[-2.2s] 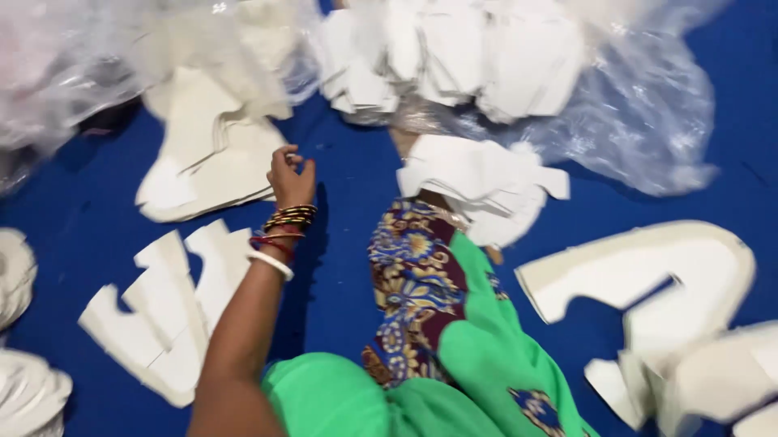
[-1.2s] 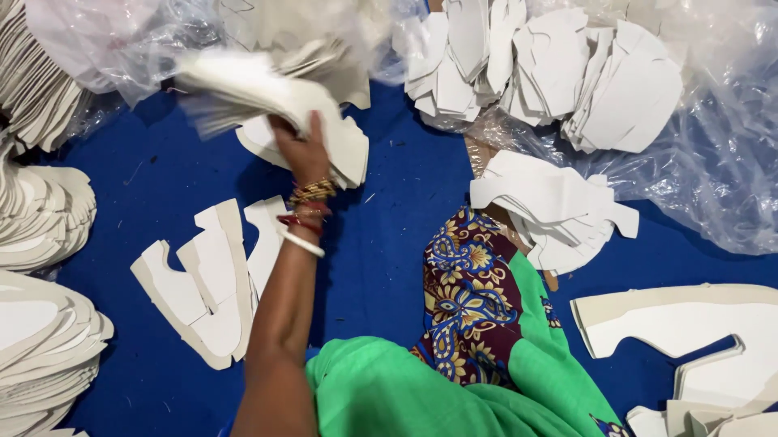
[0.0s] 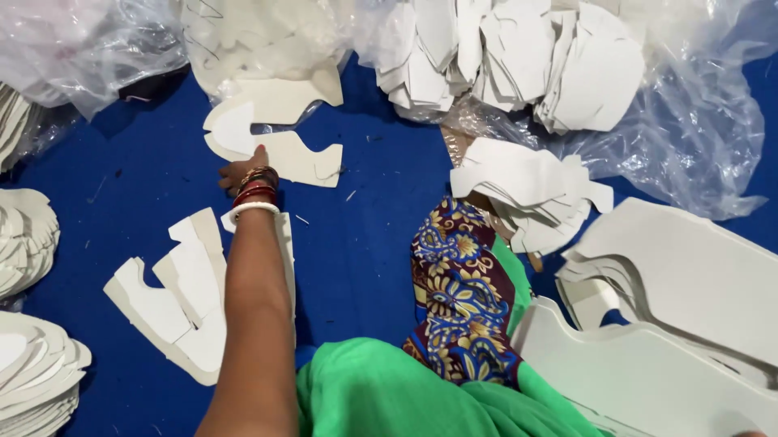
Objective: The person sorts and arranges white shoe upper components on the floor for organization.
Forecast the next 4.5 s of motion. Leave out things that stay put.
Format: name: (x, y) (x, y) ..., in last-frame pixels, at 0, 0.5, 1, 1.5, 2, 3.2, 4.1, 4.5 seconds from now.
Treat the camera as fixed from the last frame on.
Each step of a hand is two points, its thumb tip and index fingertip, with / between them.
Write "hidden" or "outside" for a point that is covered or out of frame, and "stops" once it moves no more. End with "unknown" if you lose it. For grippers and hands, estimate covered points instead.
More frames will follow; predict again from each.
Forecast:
stack of cream shoe uppers: (669, 322) (759, 343) outside outside outside outside outside outside
single cream shoe upper: (270, 127) (268, 116) hidden outside hidden hidden hidden hidden
left hand: (264, 149)/(227, 174) (283, 136)/(283, 125) (615, 221)/(712, 223) outside (666, 288)/(713, 300) (720, 339)/(751, 369) outside (771, 375)/outside
right hand: outside/(763, 372) outside outside outside outside outside outside outside

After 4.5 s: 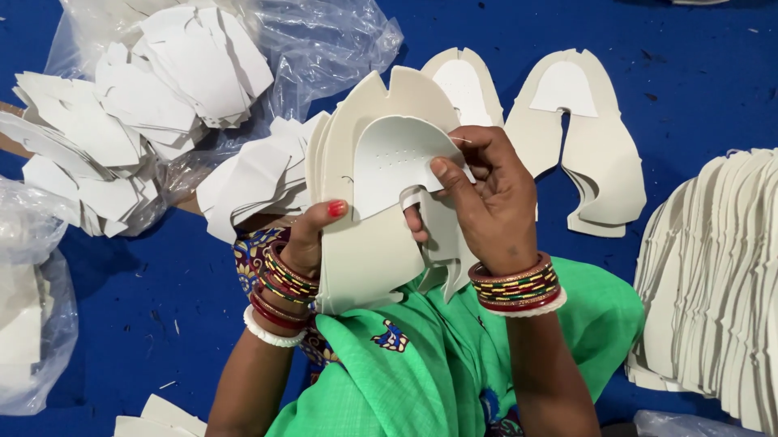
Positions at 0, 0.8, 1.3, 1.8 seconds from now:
left hand: (331, 200)/(410, 183) (342, 186)/(417, 181) (352, 197)/(417, 196) (327, 181)/(422, 181)
right hand: (438, 164)/(450, 141) (436, 166)/(448, 150) (438, 174)/(462, 128) (444, 177)/(464, 99)

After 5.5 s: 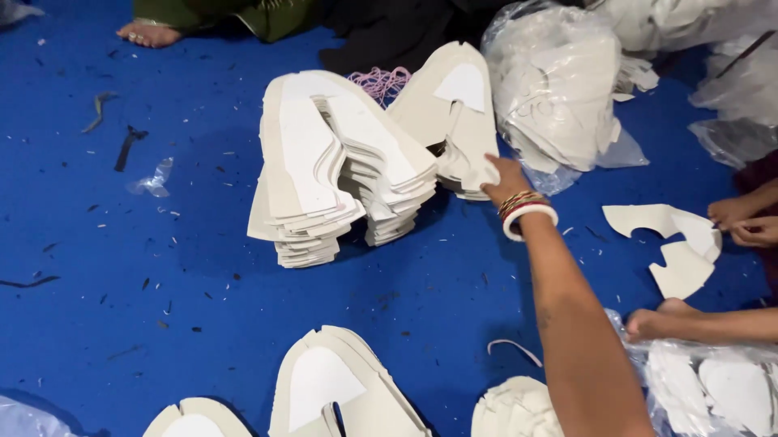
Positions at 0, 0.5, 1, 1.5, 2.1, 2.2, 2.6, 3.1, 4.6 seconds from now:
stack of cream shoe uppers: (452, 115) outside stops
loose pile of cream shoe uppers: (338, 391) (338, 391) outside outside outside outside outside (401, 411) outside
right hand: (483, 187)/(489, 155) (381, 281)/(382, 255) outside outside outside outside outside outside outside

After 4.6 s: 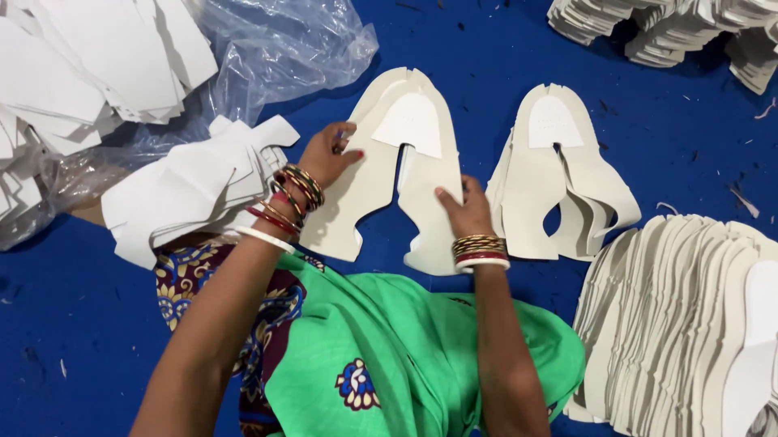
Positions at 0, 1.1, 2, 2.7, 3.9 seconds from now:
left hand: (365, 154)/(354, 127) (386, 157)/(382, 113) (397, 164)/(398, 131) (398, 170)/(385, 121) (234, 189)/(213, 146)
right hand: (442, 189)/(458, 177) (409, 150)/(419, 116) (392, 143)/(394, 106) (403, 130)/(408, 98) (381, 233)/(378, 211)

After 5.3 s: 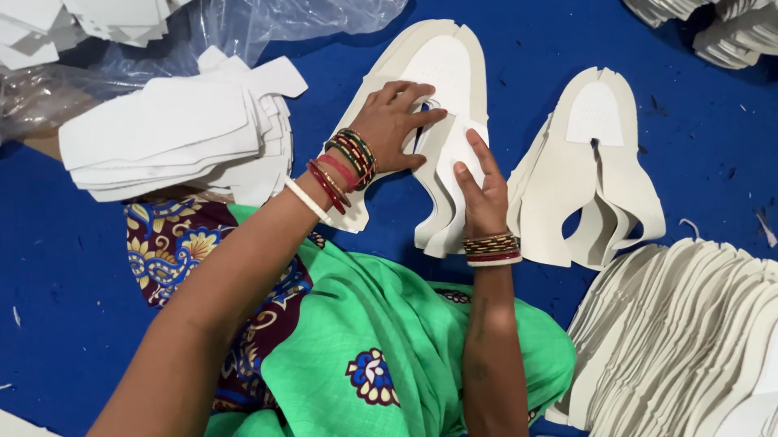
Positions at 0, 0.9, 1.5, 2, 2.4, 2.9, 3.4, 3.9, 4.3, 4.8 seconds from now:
white side lining piece: (456, 176) (447, 181) (437, 177) (437, 174) (441, 176) (448, 163) (447, 164) (445, 171) stops
left hand: (421, 163)/(444, 111) (409, 185)/(433, 107) (412, 134)/(440, 118) (417, 176)/(439, 112) (417, 172)/(439, 107) (421, 155)/(450, 116) (424, 158)/(446, 105) (426, 168)/(450, 110) (479, 165)/(479, 113) (402, 124)/(405, 90)
right hand: (455, 164)/(470, 134) (434, 168)/(453, 129) (429, 165)/(448, 126) (428, 160)/(445, 123) (436, 188)/(458, 161) (439, 215)/(453, 183) (435, 220)/(449, 188) (412, 178)/(455, 138) (410, 186)/(446, 147) (422, 182)/(459, 151)

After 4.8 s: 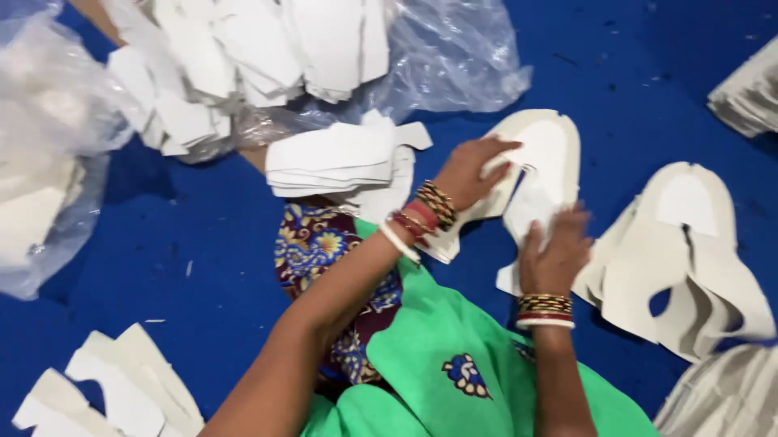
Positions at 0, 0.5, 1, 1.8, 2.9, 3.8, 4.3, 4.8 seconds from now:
white side lining piece: (334, 148) (332, 148) (278, 100) (491, 194) (479, 188) (473, 197) (473, 196) (469, 192)
left hand: (511, 174)/(518, 149) (356, 166)/(345, 120) (254, 100)/(256, 95) (487, 190)/(493, 152) (471, 189)/(484, 161) (426, 235)/(445, 206) (438, 238)/(446, 218) (440, 239)/(436, 221)
right hand: (519, 229)/(558, 209) (505, 217)/(543, 193) (507, 213)/(541, 190) (521, 217)/(549, 189) (515, 215)/(544, 189) (496, 200)/(518, 169) (498, 197)/(518, 167) (490, 195)/(511, 164)

